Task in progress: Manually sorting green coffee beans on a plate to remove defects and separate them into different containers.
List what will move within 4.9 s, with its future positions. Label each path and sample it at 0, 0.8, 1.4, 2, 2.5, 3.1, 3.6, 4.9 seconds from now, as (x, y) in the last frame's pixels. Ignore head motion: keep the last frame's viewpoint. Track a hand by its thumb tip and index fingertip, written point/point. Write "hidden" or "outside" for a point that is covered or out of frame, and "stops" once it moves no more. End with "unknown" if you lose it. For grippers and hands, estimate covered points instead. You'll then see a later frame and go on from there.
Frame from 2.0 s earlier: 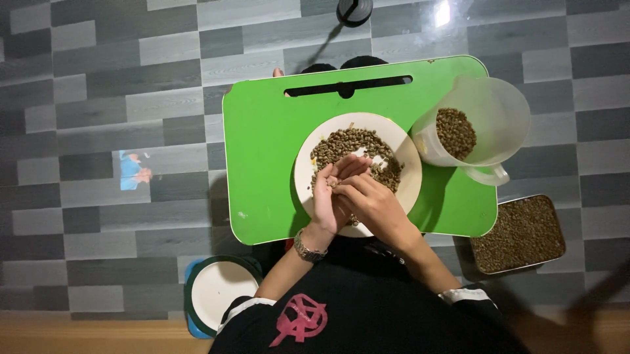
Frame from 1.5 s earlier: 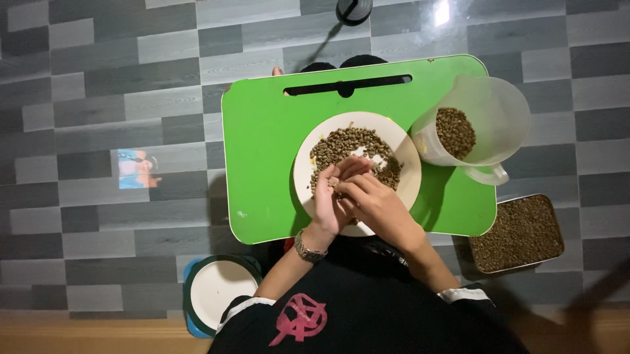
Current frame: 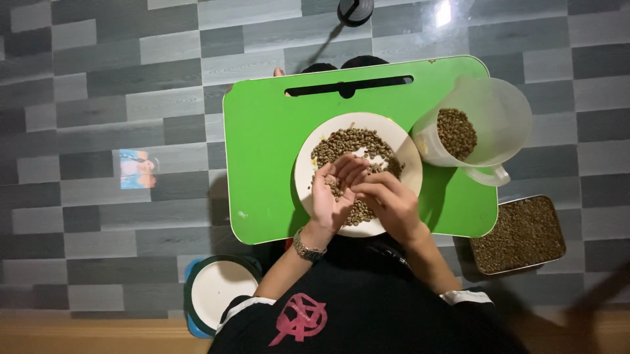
right hand: (356, 188)/(354, 190) (369, 178)/(373, 170) (340, 194)/(341, 195) (359, 186)/(351, 183) (472, 142)/(483, 148) (339, 193)/(342, 190) (361, 184)/(354, 182) (338, 193)/(346, 194)

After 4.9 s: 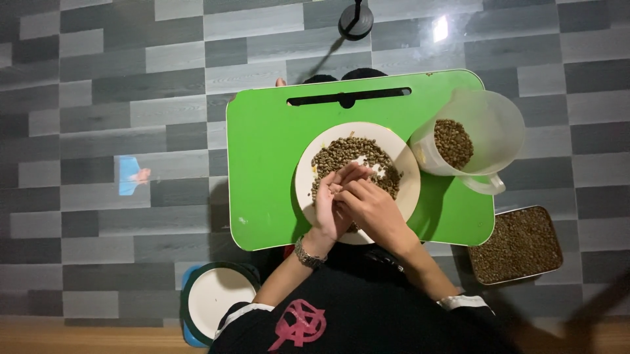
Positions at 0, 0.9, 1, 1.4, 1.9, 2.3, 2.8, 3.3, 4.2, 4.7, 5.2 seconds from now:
right hand: (337, 200)/(345, 201) (437, 167)/(435, 165) (475, 150)/(479, 152) (499, 148)/(510, 147) (446, 174)/(450, 174) (346, 212)/(347, 203) (333, 209)/(336, 191) (336, 207)/(335, 196) (334, 202)/(330, 184) (331, 199)/(331, 196) (332, 196)/(330, 192)

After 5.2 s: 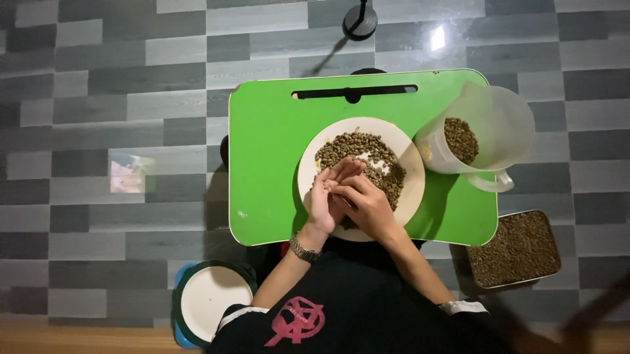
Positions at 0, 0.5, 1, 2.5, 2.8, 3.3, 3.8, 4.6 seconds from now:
right hand: (333, 194)/(331, 190) (338, 192)/(335, 187) (489, 140)/(498, 155) (336, 197)/(335, 193) (357, 191)/(351, 190) (483, 157)/(495, 164) (340, 202)/(334, 191) (336, 198)/(335, 198)

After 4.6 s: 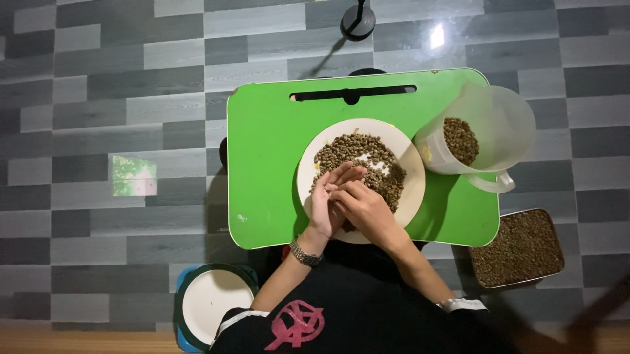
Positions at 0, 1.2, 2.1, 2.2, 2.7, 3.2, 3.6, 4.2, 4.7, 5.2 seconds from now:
right hand: (335, 198)/(334, 199) (333, 197)/(333, 198) (437, 156)/(433, 160) (471, 146)/(476, 150) (504, 137)/(518, 144) (341, 205)/(337, 186) (335, 203)/(328, 190) (332, 194)/(327, 190) stops

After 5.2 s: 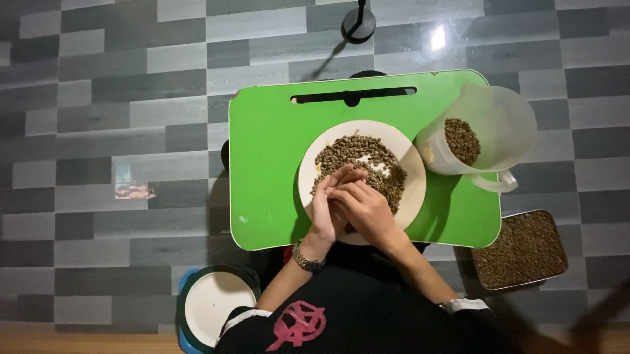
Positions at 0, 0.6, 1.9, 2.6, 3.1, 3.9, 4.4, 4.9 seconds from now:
left hand: (327, 176)/(351, 165) (329, 177)/(351, 167) (331, 180)/(359, 169) (328, 179)/(355, 169) (327, 179)/(352, 170) (328, 179)/(349, 169) (327, 179)/(329, 200) (327, 179)/(334, 195)
right hand: (335, 196)/(329, 193) (365, 192)/(357, 193) (343, 200)/(342, 189) (336, 202)/(334, 202) (335, 203)/(335, 204) (346, 203)/(342, 200) (456, 155)/(462, 159) (488, 142)/(505, 138)

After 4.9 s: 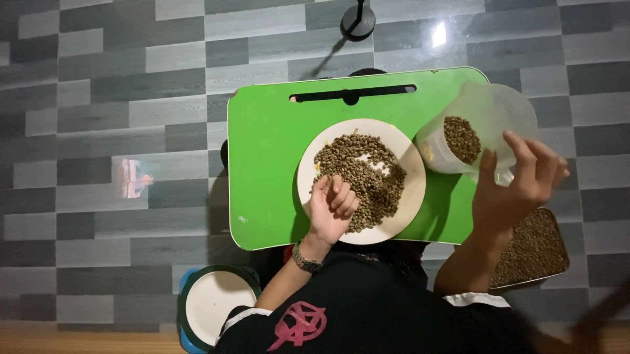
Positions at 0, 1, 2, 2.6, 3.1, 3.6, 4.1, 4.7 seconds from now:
left hand: (327, 177)/(333, 193) (325, 179)/(352, 170) (325, 180)/(353, 171) (322, 179)/(353, 168) (328, 178)/(355, 168) (353, 184)/(372, 160) (357, 182)/(361, 160) (369, 183)/(369, 154)
right hand: (489, 138)/(506, 134) (338, 206)/(343, 206) (336, 200)/(332, 200) (338, 199)/(332, 196) (336, 198)/(330, 191) (374, 182)/(369, 177) (552, 148)/(554, 146) (457, 175)/(452, 178)

